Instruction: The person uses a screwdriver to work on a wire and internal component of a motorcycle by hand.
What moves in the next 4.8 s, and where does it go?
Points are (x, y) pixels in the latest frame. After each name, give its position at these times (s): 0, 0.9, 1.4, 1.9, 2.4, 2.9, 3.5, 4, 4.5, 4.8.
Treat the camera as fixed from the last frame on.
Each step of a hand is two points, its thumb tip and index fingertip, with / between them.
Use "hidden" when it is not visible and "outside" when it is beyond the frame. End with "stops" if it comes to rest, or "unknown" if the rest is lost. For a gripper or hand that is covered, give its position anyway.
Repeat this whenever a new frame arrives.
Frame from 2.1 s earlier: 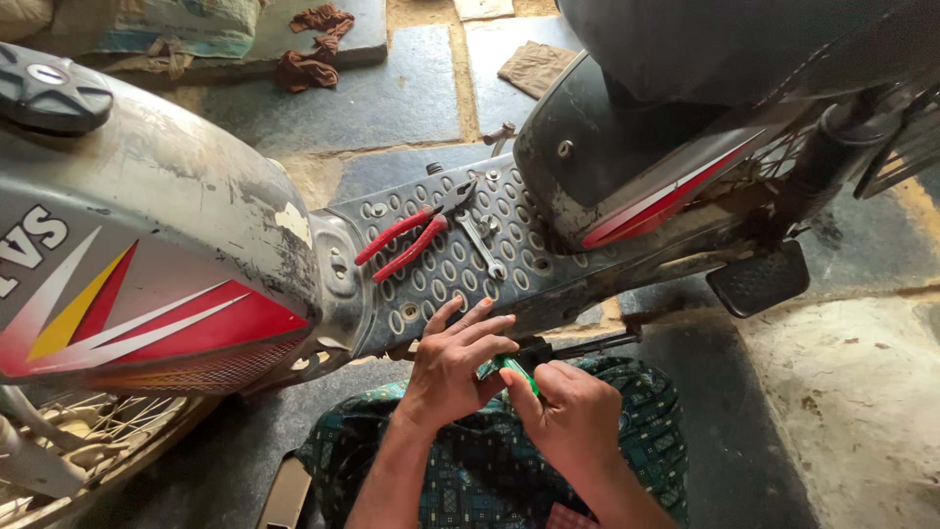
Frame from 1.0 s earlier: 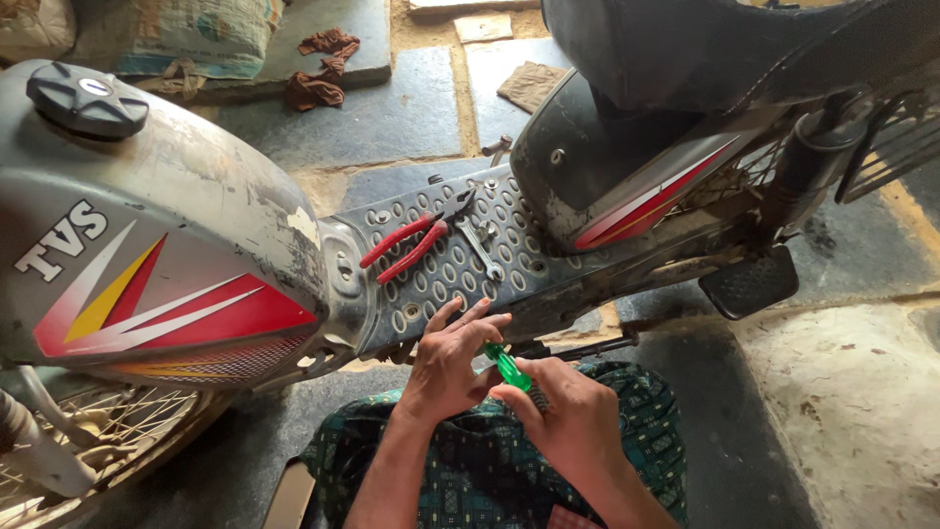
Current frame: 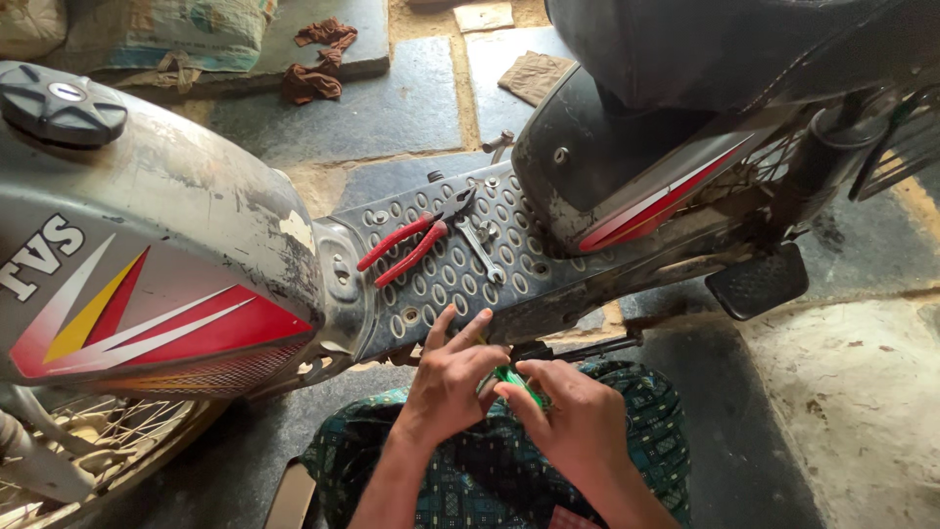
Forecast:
green-handled screwdriver: (510, 379) (471, 399) (500, 385) (499, 388) (474, 414) (453, 407) (438, 393) (424, 381) (421, 385) (417, 387)
left hand: (501, 375)/(500, 360) (494, 384)/(476, 351) (501, 384)/(497, 338) (512, 374)/(495, 338) (497, 400)/(477, 371) (478, 385)/(460, 362) (465, 372)/(448, 352) (451, 380)/(439, 363) (450, 393)/(437, 377) (448, 401)/(436, 377)
right hand: (502, 387)/(522, 366) (456, 438)/(483, 409) (504, 409)/(495, 391) (493, 409)/(516, 392) (467, 443)/(480, 426) (442, 433)/(448, 414) (425, 419)/(426, 400) (434, 417)/(414, 406) (405, 451)/(396, 426) (408, 449)/(393, 424)

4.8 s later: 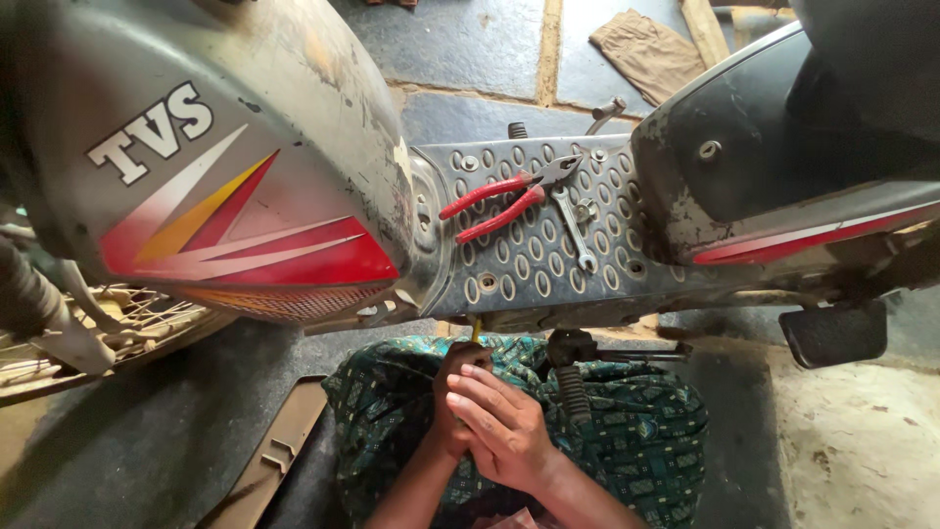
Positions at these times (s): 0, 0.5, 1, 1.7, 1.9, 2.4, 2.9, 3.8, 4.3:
green-handled screwdriver: (473, 360) (508, 386) (513, 375) (497, 373) (497, 370) (497, 374) (502, 365) (497, 382) (496, 389)
left hand: (493, 380)/(485, 352) (536, 383)/(534, 368) (535, 369)/(532, 352) (513, 384)/(514, 365) (513, 387)/(515, 368) (529, 376)/(516, 364) (516, 376)/(514, 351) (514, 400)/(508, 369) (508, 397)/(487, 370)
right hand: (460, 425)/(454, 396) (507, 440)/(497, 429) (518, 424)/(505, 411) (488, 436)/(469, 422) (482, 441)/(462, 419) (470, 433)/(468, 413) (475, 442)/(471, 425) (467, 449)/(478, 423) (479, 440)/(477, 424)

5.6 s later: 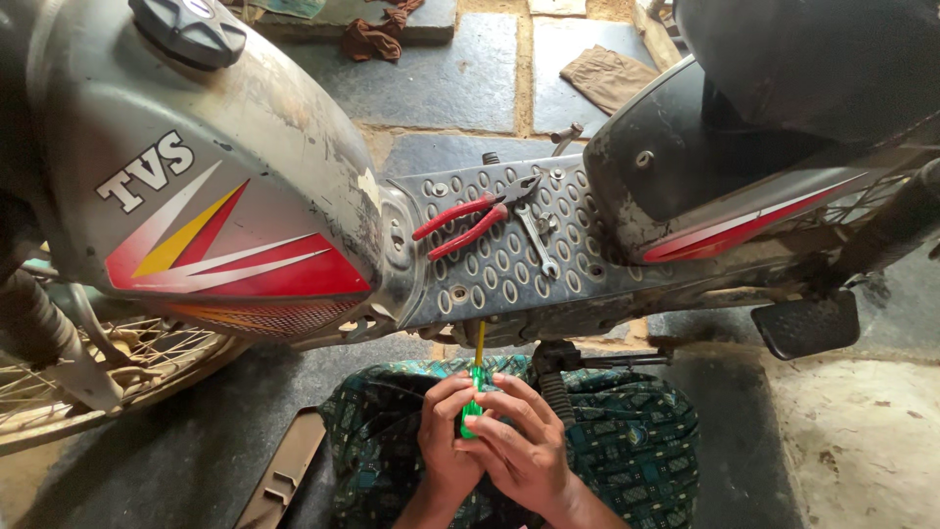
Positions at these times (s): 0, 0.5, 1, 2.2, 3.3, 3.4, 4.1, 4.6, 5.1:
green-handled screwdriver: (476, 385) (482, 383) (478, 384) (468, 387) (459, 391) (460, 394) (482, 380) (494, 370) (458, 391)
left hand: (496, 407)/(470, 391) (495, 410)/(481, 385) (496, 406)/(470, 390) (473, 403)/(456, 375) (475, 405)/(462, 376) (471, 404)/(464, 375) (502, 402)/(500, 370) (519, 394)/(513, 365) (477, 392)/(465, 374)
right hand: (459, 444)/(475, 420) (480, 439)/(468, 418) (467, 436)/(481, 416) (452, 443)/(456, 421) (456, 450)/(427, 431) (455, 448)/(426, 428) (488, 429)/(472, 412) (502, 417)/(493, 405) (433, 444)/(437, 426)

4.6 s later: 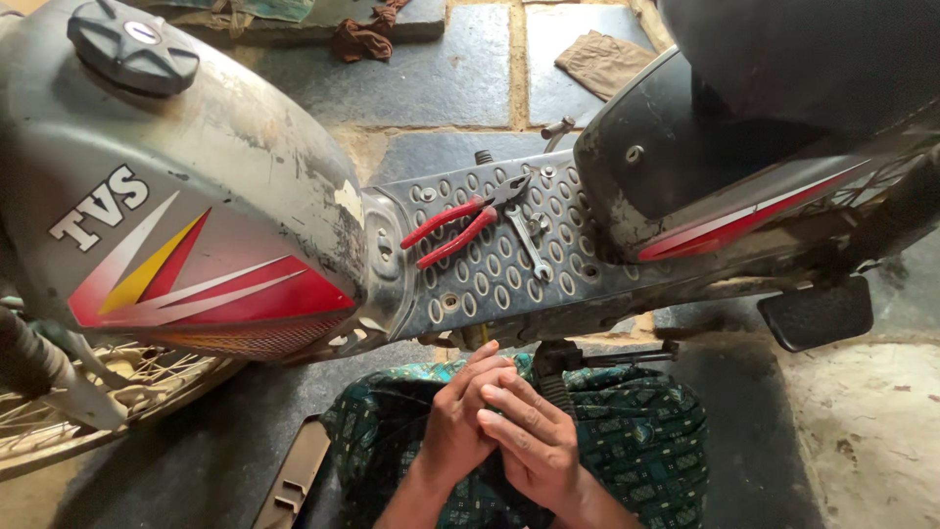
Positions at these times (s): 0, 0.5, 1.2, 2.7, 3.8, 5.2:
green-handled screwdriver: (486, 375) (452, 396) (445, 392) (458, 391) stops
left hand: (514, 397)/(506, 369) (473, 395)/(461, 378) (470, 404)/(452, 365) (452, 428)/(445, 396) (462, 423)/(440, 405) (461, 428)/(445, 417)
right hand: (496, 422)/(486, 411) (427, 452)/(430, 434) (441, 443)/(408, 430) (427, 446)/(448, 437) (433, 462)/(424, 435) (435, 448)/(455, 432)

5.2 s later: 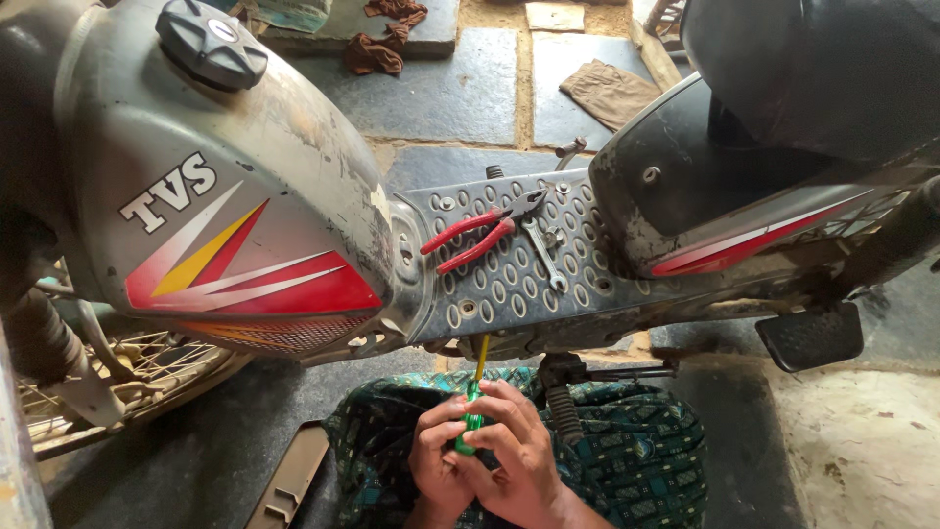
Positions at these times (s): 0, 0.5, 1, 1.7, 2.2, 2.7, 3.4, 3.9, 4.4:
green-handled screwdriver: (473, 397) (468, 394) (472, 391) (476, 395) (534, 391) (557, 364) (556, 351) (561, 339) (558, 353)
left hand: (475, 434)/(459, 423) (478, 423)/(453, 416) (494, 424)/(452, 411) (491, 414)/(466, 404) (534, 403)/(530, 388) (550, 375)/(556, 342) (538, 356)/(562, 321) (553, 340)/(560, 302) (557, 333)/(560, 305)
right hand: (452, 452)/(473, 436) (472, 451)/(449, 434) (472, 446)/(461, 425) (469, 440)/(480, 418) (535, 419)/(546, 406) (572, 401)/(564, 381) (570, 368)/(570, 354) (572, 349)/(578, 339) (544, 364)/(570, 353)

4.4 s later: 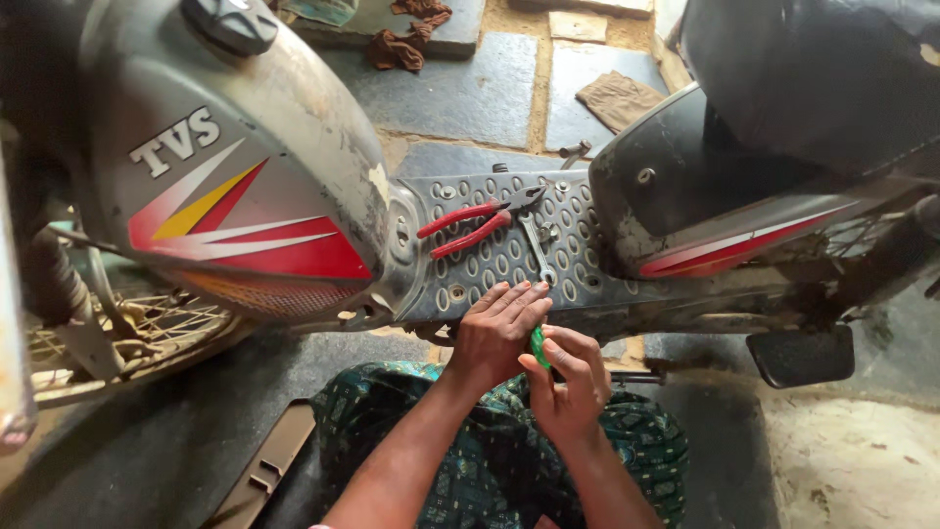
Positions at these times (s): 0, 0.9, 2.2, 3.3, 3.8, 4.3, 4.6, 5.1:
green-handled screwdriver: (538, 344) (546, 319) (592, 324) (594, 324) (590, 326) (587, 325) (584, 322) (593, 327)
left hand: (540, 327)/(545, 299) (543, 321)/(543, 291) (583, 338)/(591, 310) (577, 327)/(590, 305) (590, 339)/(578, 307) (582, 330)/(580, 308) (581, 339)/(581, 307) (573, 333)/(575, 315)
right hand: (521, 352)/(546, 343) (563, 330)/(558, 323) (614, 333)/(619, 301) (615, 335)/(605, 300) (582, 326)/(602, 314) (613, 343)/(603, 307) (594, 329)/(600, 309) (575, 322)/(610, 327)

